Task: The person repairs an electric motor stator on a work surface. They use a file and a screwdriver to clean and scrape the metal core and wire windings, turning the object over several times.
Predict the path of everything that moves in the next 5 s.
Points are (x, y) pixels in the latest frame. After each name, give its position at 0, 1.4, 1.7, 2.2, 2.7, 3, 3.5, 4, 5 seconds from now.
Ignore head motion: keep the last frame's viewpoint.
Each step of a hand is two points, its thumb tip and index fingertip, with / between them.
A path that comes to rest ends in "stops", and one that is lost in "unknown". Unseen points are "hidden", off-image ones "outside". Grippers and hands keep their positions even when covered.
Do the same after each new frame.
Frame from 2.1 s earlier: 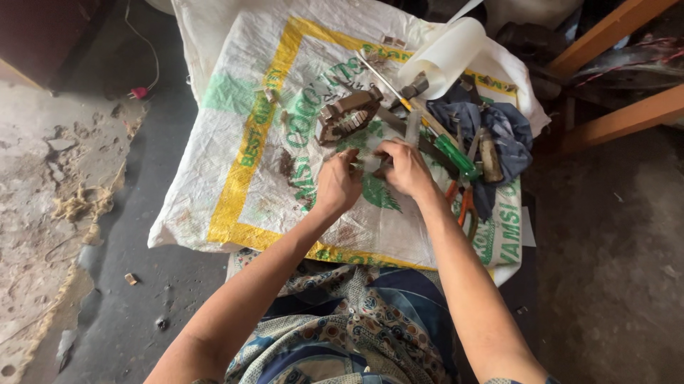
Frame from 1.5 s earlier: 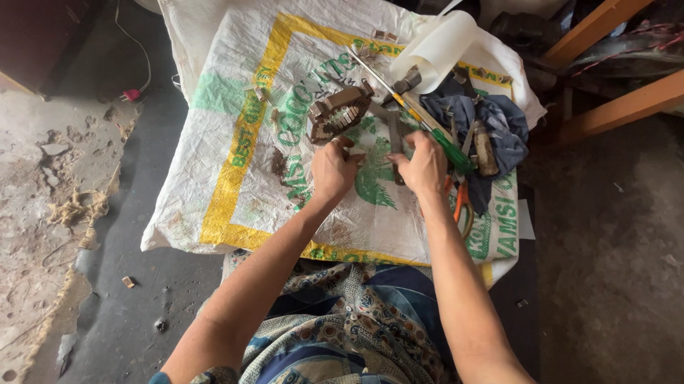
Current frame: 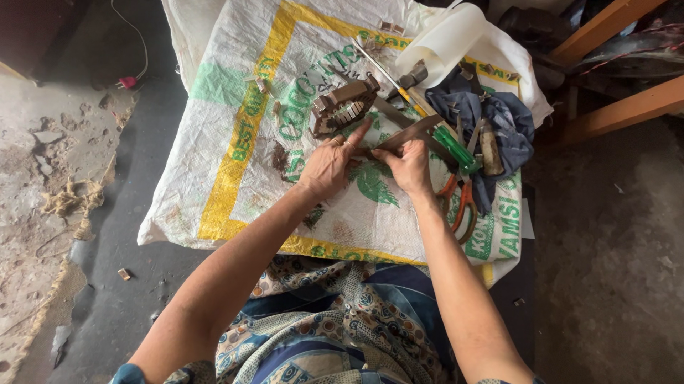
flat metal file blade: (407, 134) hidden (400, 151) (412, 128) stops
small translucent insulation paper piece: (361, 155) hidden hidden (352, 156) (364, 162) (364, 167) (367, 177) (369, 176) (370, 171)
left hand: (345, 162)/(365, 115) (343, 164)/(352, 124) (345, 162)/(365, 126) (338, 165)/(338, 143) (358, 161)/(357, 159) (361, 167)/(361, 169) (363, 173)/(363, 171) (369, 173)/(366, 172) (371, 165)/(363, 168)
right hand: (376, 151)/(379, 147) (370, 164)/(379, 170) (371, 159)/(378, 160) (364, 158)/(364, 139) (363, 169)/(364, 163) (369, 171)/(368, 168) (374, 172)/(370, 168) stops

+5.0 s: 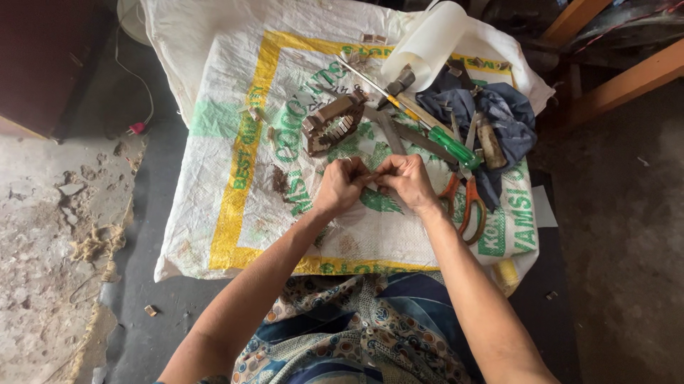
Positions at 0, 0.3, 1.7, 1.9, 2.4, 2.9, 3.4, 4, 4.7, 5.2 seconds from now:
left hand: (372, 176)/(365, 180) (364, 173)/(361, 177) (371, 178)/(370, 176) (366, 169)/(367, 170) (363, 161)/(366, 165) (363, 161)/(360, 168) (362, 166)/(364, 169) (361, 169)/(363, 171) (362, 166)/(363, 169) (367, 162)/(365, 155)
right hand: (377, 179)/(375, 175) (372, 175)/(371, 173) (380, 160)/(379, 173) (381, 161)/(379, 173) (377, 163)/(375, 172) (370, 174)/(370, 179) (370, 176)/(372, 180) (369, 178)/(370, 177) (378, 180)/(372, 176) (401, 162)/(407, 148)

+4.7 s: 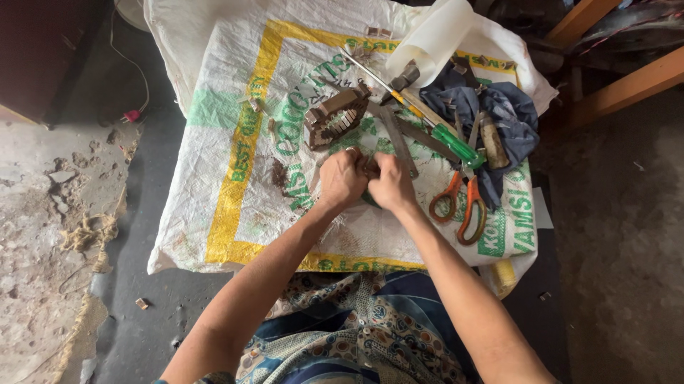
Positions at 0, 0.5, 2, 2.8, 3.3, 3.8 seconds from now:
flat metal file blade: (398, 140) (395, 137) (392, 127) (384, 118) (388, 114) (380, 115)
left hand: (361, 161)/(361, 164) (366, 156)/(365, 150) (367, 197)/(367, 183) (373, 195)/(368, 186) stops
right hand: (376, 175)/(371, 171) (399, 158)/(406, 144) (374, 166)/(387, 151) (369, 164)/(384, 142) (372, 155)/(378, 144) (372, 156)/(382, 140)

